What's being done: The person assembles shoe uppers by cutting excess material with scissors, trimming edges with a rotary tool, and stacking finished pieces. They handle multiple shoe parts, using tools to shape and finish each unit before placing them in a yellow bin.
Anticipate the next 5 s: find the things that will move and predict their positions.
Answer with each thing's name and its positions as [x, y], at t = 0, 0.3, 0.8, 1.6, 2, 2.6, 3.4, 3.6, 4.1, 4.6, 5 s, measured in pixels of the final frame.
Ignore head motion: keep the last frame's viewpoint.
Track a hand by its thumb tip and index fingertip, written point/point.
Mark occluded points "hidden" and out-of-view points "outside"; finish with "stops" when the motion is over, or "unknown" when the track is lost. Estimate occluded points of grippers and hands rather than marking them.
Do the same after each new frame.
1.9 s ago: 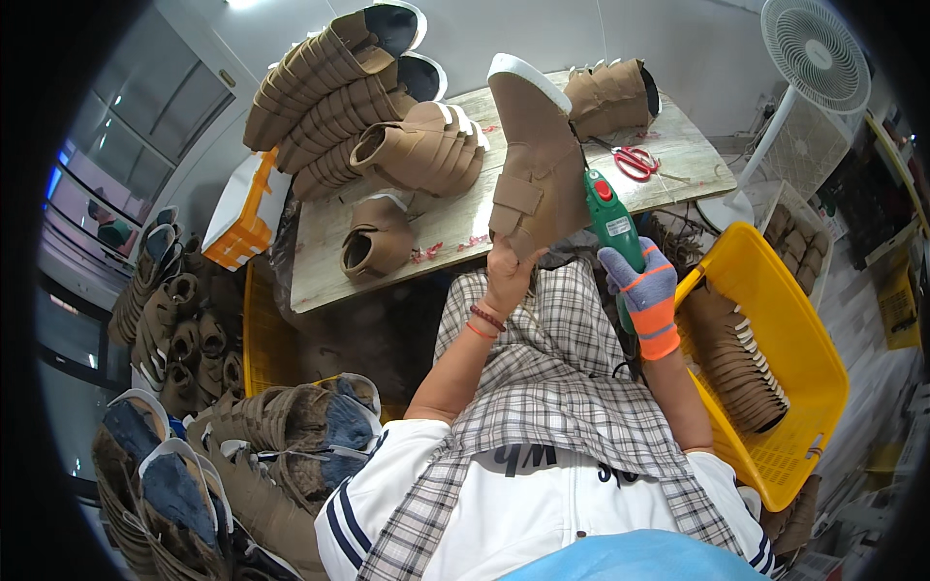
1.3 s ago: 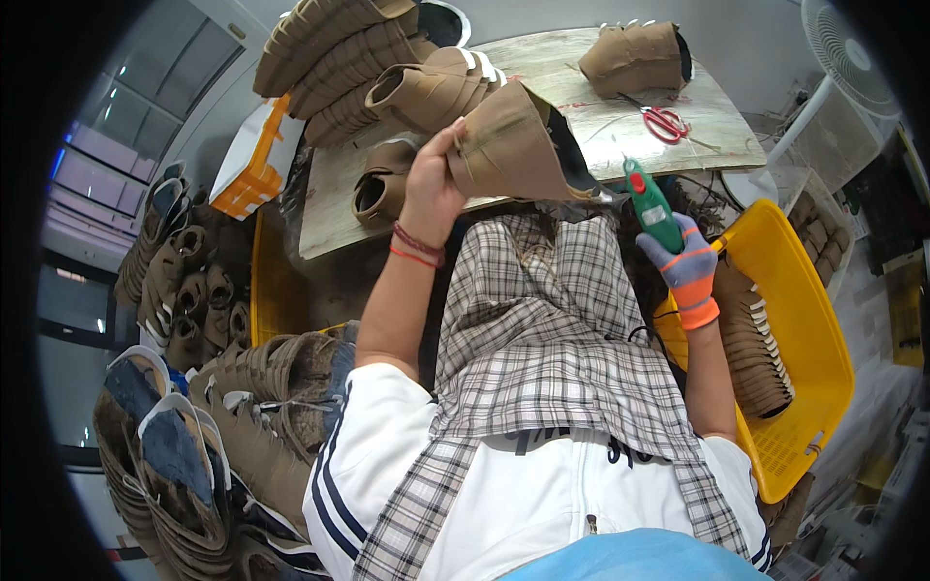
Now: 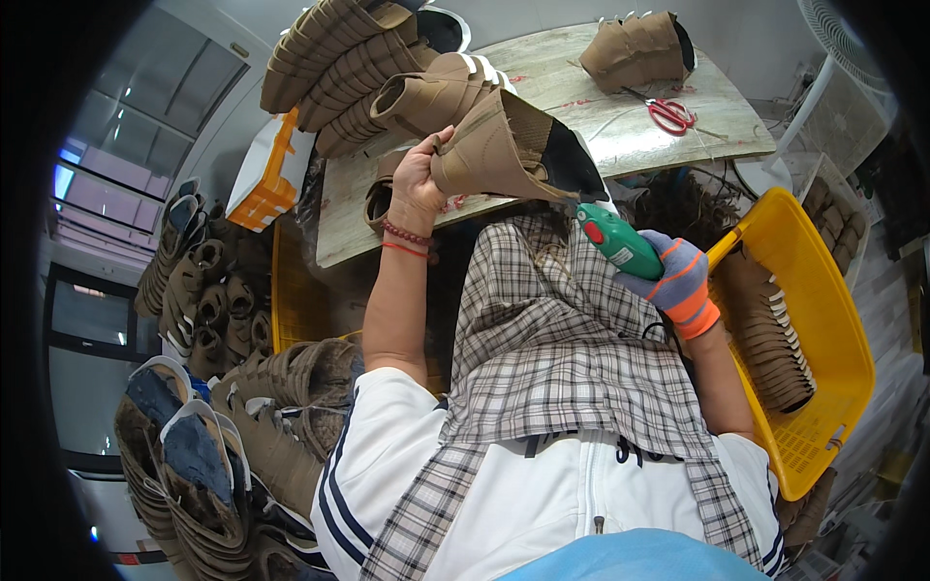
green rotary trimming tool: [619, 241] [608, 232] [652, 187] [697, 225] [704, 223] [689, 182] [657, 171] [664, 162] [670, 216] [666, 240] [674, 235]
brown shoe upper with white toe: [510, 150] [518, 141] [542, 73] [533, 70] [533, 70] [533, 70] [533, 70] [533, 70] [533, 70] [533, 70] hidden
brown shoe upper with white toe: [607, 57] [607, 57] [607, 57] [607, 57] [613, 56] [577, 66] [578, 100] [581, 94] [532, 141] [470, 92] [535, 59]
left hand: [440, 130]/[460, 124] [452, 125]/[472, 117] [529, 96]/[531, 84] [607, 58]/[573, 45] [610, 67]/[578, 79] [575, 92]/[572, 73] [577, 174]/[574, 169] [579, 182]/[577, 174] [474, 122]/[496, 112] [442, 86]/[454, 77] [525, 38]/[517, 24]
right hand: [619, 275]/[638, 240] [605, 268]/[629, 227] [640, 217]/[660, 204] [681, 248]/[697, 242] [687, 244]/[700, 242] [675, 209]/[693, 202] [641, 205]/[659, 196] [650, 197]/[664, 194] [657, 246]/[686, 225] [649, 268]/[681, 244] [663, 262]/[689, 244]

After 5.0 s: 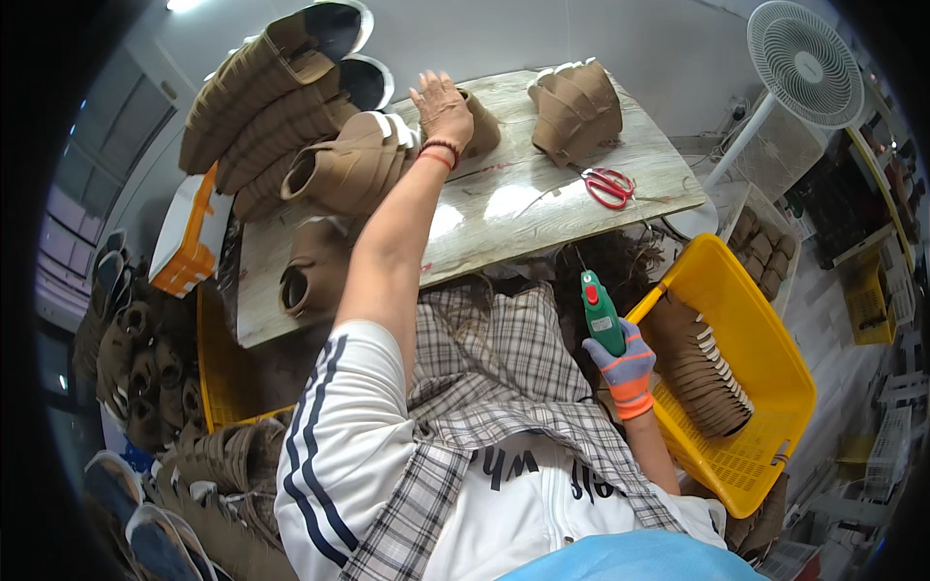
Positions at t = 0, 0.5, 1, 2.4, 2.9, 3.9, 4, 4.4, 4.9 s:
green rotary trimming tool: [602, 314] [621, 292] [590, 253] [615, 271] [567, 329] [569, 295] [592, 291] [625, 287] [616, 257]
brown shoe upper with white toe: [562, 116] [570, 117] [504, 163] [503, 235] [426, 240] [469, 189] [459, 107] [426, 110] [426, 110]
brown shoe upper with white toe: hidden hidden [570, 131] [570, 131] [570, 131] [570, 131] [570, 131] [570, 131] [535, 128]
left hand: [457, 97]/[450, 81] [565, 122]/[564, 127] [502, 204]/[501, 187] [491, 297]/[493, 276] [360, 210]/[375, 203] [448, 196]/[459, 175] [458, 149]/[456, 133] [511, 139]/[504, 139] [532, 166]/[531, 150]
right hand: [590, 342]/[617, 321] [604, 318]/[627, 304] [574, 288]/[600, 271] [594, 309]/[609, 296] [557, 359]/[587, 333] [548, 331]/[584, 302] [567, 324]/[603, 299] [601, 314]/[624, 302] [595, 287]/[618, 277]

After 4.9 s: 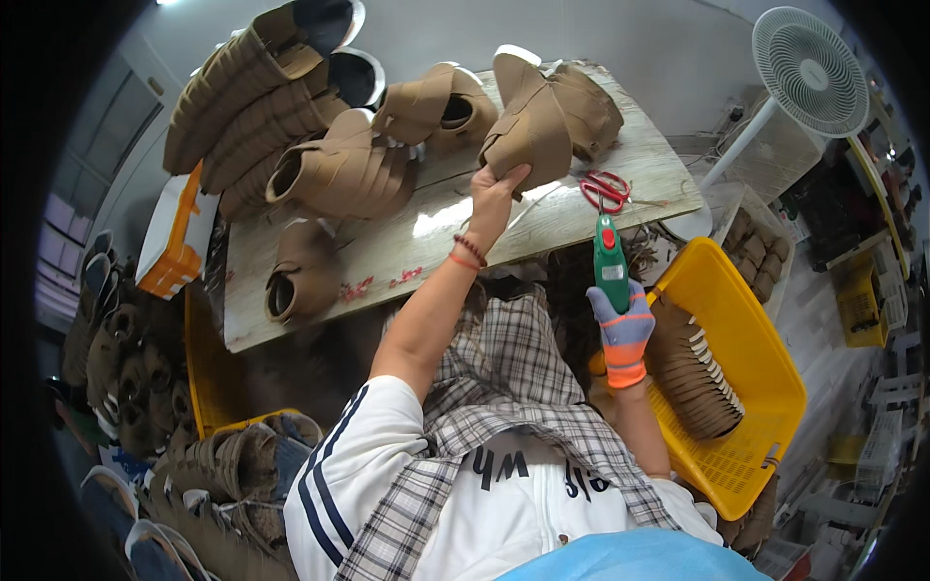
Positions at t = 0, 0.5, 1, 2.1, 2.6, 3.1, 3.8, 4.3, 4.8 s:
green rotary trimming tool: [610, 263] [580, 282] [615, 286] [546, 333] [571, 303] [621, 293] [623, 291] [590, 277] [590, 296]
brown shoe upper with white toe: [527, 128] [501, 185] [523, 204] [440, 231] [459, 156] [411, 89] [405, 99] stops
brown shoe upper with white toe: [586, 113] [586, 113] [586, 113] [586, 113] [586, 113] [586, 113] [560, 107] [506, 195] [515, 195]
left hand: [524, 168]/[523, 151] [497, 254]/[496, 238] [500, 310]/[503, 302] [366, 217]/[375, 213] [435, 207]/[435, 185] [454, 96]/[457, 82] [565, 132]/[563, 127] [496, 214]/[492, 187] [512, 265]/[508, 239]
right hand: [588, 294]/[611, 283] [557, 322]/[587, 299] [590, 328]/[605, 314] [533, 364]/[563, 336] [550, 338]/[585, 309] [598, 320]/[626, 304] [603, 317]/[623, 306] [571, 311]/[603, 290] [568, 334]/[601, 310]

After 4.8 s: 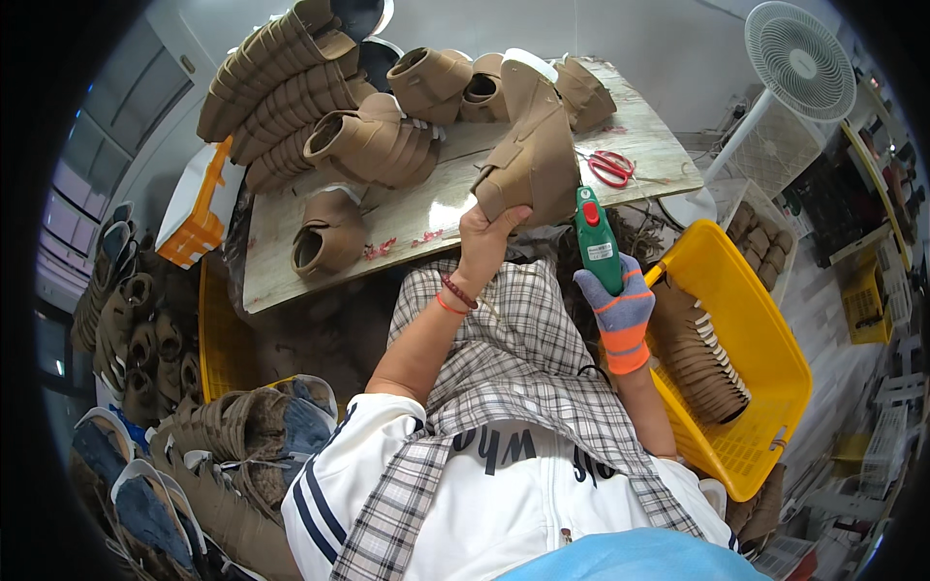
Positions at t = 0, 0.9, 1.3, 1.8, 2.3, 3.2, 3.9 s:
green rotary trimming tool: [597, 241] [590, 271] [570, 284] [565, 273] [563, 256] [610, 251] [618, 243]
brown shoe upper with white toe: [530, 150] [457, 179] [449, 183] [474, 185] [464, 154] [435, 81] [436, 79]
left hand: [527, 211]/[524, 190] [401, 149]/[422, 146] [393, 156]/[410, 153] [421, 160]/[440, 156] [423, 144]/[444, 133] [445, 39]/[443, 33] [577, 112]/[571, 112]
right hand: [578, 275]/[607, 256] [576, 300]/[607, 280] [560, 312]/[589, 290] [552, 302]/[580, 280] [545, 287]/[574, 261] [592, 274]/[615, 263] [603, 261]/[617, 259]

